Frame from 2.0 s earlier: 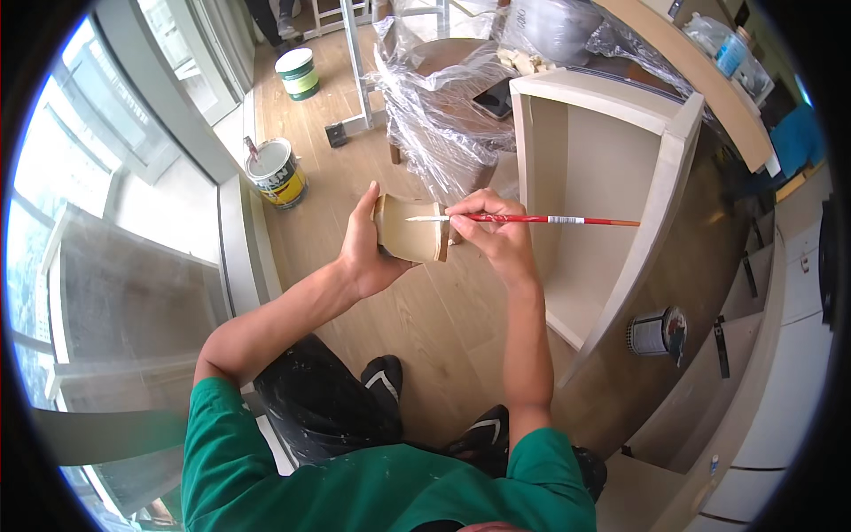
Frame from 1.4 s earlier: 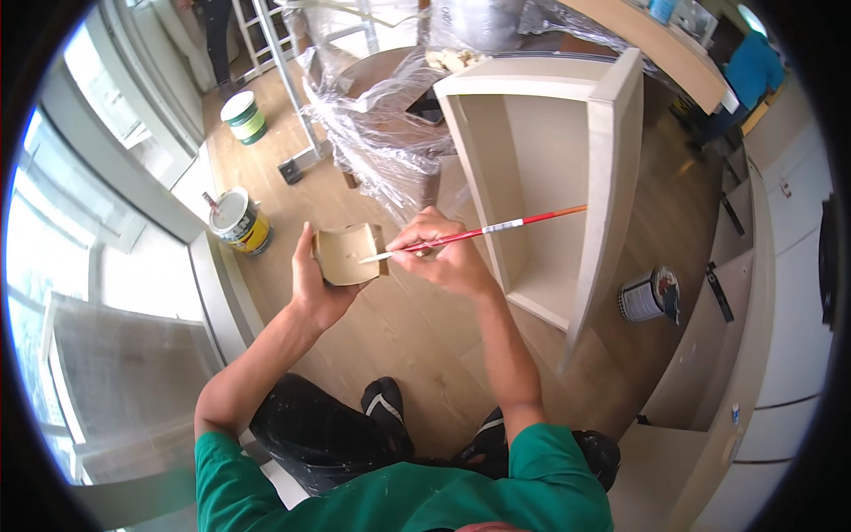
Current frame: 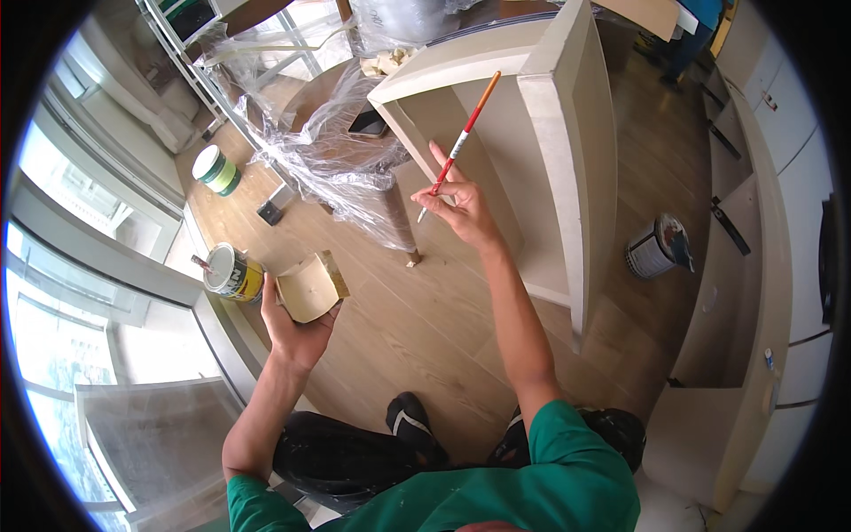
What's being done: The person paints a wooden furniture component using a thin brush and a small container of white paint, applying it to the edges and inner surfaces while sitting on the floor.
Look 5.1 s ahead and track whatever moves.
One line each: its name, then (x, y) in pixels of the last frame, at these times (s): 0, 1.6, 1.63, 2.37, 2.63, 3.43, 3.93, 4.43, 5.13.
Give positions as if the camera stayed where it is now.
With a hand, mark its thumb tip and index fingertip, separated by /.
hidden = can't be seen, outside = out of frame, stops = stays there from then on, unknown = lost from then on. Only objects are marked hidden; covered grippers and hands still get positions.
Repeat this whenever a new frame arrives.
thin red paintbrush: (457, 148) (446, 168) (446, 168) (444, 168) (445, 169) (447, 172) (456, 186) (443, 167) (440, 168)
left hand: (272, 270)/(302, 257) (276, 271)/(314, 259) (277, 271)/(315, 259) (282, 270)/(319, 260) stops
right hand: (420, 201)/(416, 198) (442, 168)/(439, 158) (441, 167)/(438, 157) (434, 164)/(432, 155) unknown

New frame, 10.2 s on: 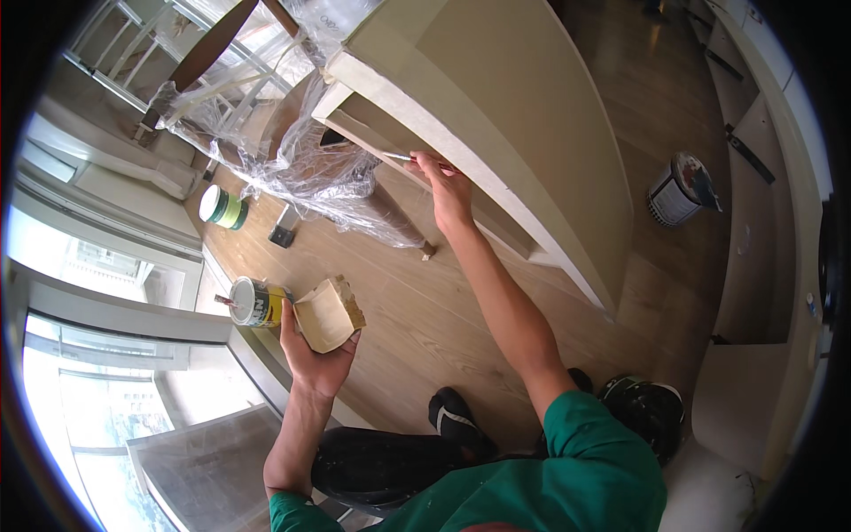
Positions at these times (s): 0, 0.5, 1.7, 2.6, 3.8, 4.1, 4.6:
thin red paintbrush: (427, 164) (431, 290) (706, 401) (662, 342) (662, 324) (668, 323) (630, 402)
small square paint container: (328, 315) (335, 309) (630, 389) (575, 316) (582, 309) (588, 304) (537, 396)
left hand: (284, 301)/(323, 283) (289, 297)/(330, 279) (357, 176)/(318, 131) (372, 172)/(341, 122) (407, 185)/(382, 143) (446, 213)/(433, 179) (436, 261)/(471, 253)
right hand: (432, 156)/(427, 153) (380, 286)/(370, 228) (651, 507)/(672, 210) (631, 375)/(587, 204) (635, 367)/(589, 202) (644, 364)/(596, 197) (573, 464)/(560, 268)

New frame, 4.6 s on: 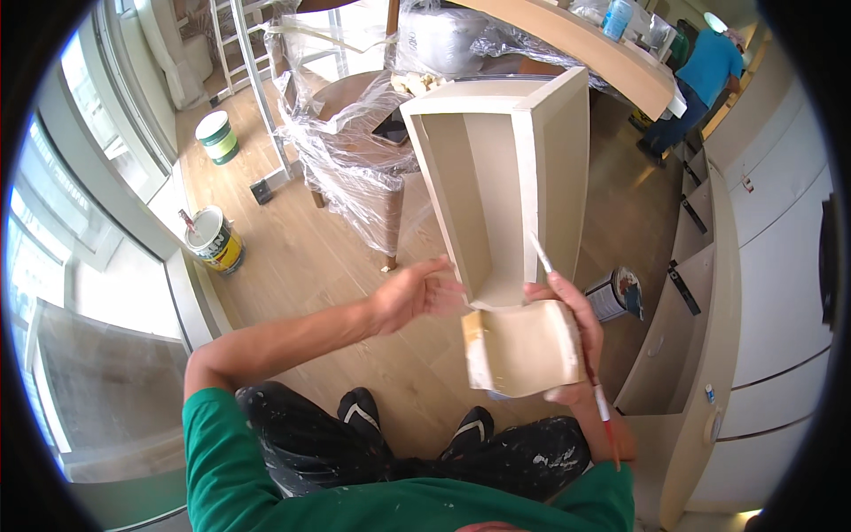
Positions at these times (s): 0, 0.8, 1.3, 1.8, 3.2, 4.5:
thin red paintbrush: (585, 356) (477, 267) (477, 256) (485, 246) (467, 251) (459, 207)
small square paint container: (521, 348) (323, 251) (364, 283) (346, 276) (316, 259) (320, 260)
left hand: (440, 257)/(457, 267) (271, 220)/(331, 216) (320, 237)/(379, 251) (301, 235)/(358, 245) (274, 230)/(317, 227) (289, 226)/(326, 229)
right hand: (544, 400)/(550, 272) (434, 236)/(409, 202) (394, 273)/(389, 267) (409, 259)/(404, 257) (447, 229)/(445, 219) (443, 194)/(444, 188)

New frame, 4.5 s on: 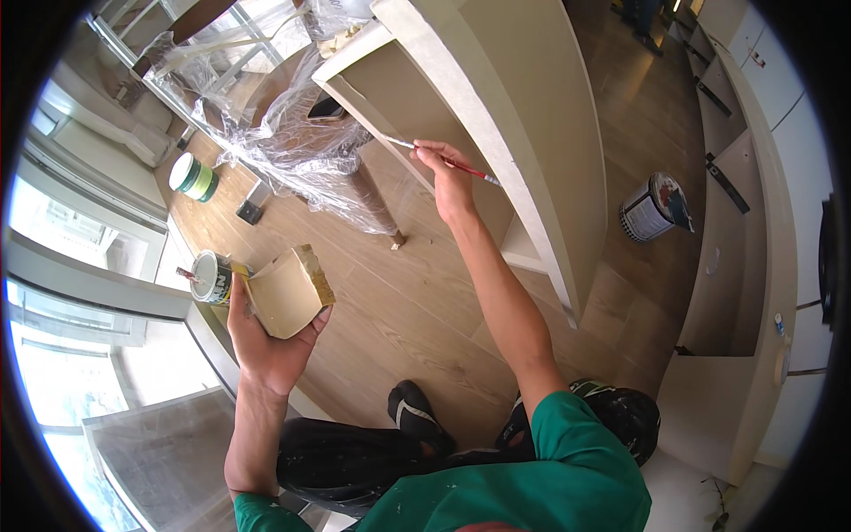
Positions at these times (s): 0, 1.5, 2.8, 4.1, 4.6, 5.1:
thin red paintbrush: (444, 160) (432, 148) (433, 144) (432, 158) (434, 160) (437, 164)
right hand: (420, 151)/(418, 143) (428, 136)/(422, 145) (433, 139)/(431, 143) (424, 153)/(424, 146) stops

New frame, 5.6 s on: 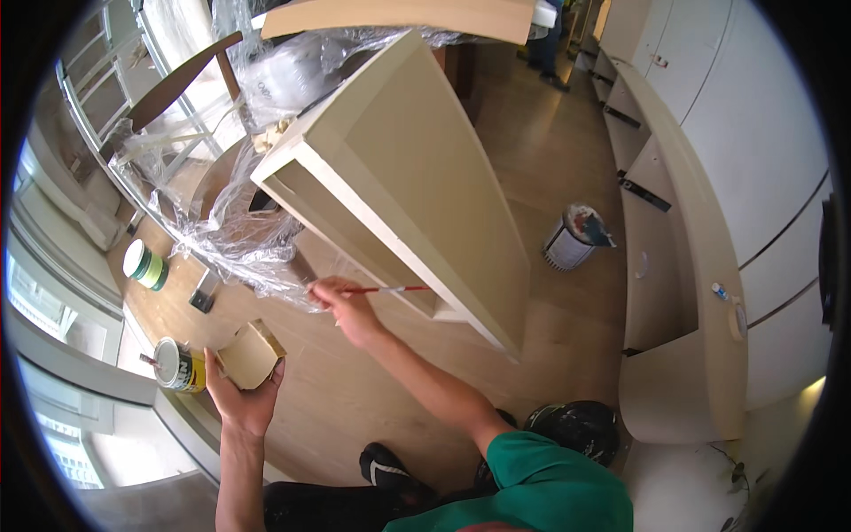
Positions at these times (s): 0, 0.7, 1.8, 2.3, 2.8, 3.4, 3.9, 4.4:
thin red paintbrush: (364, 290) (278, 300) (363, 317) (370, 301) (366, 274) (352, 326) (385, 269) (361, 234)
small square paint container: (250, 355) (245, 362) hidden (277, 372) (258, 375) (241, 368) stops
right hand: (316, 287)/(309, 290) (230, 344)/(231, 348) (301, 371)/(295, 370) (316, 345)/(292, 346) (295, 344)/(284, 338) (307, 325)/(300, 318) (369, 262)/(363, 257) (360, 228)/(360, 223)

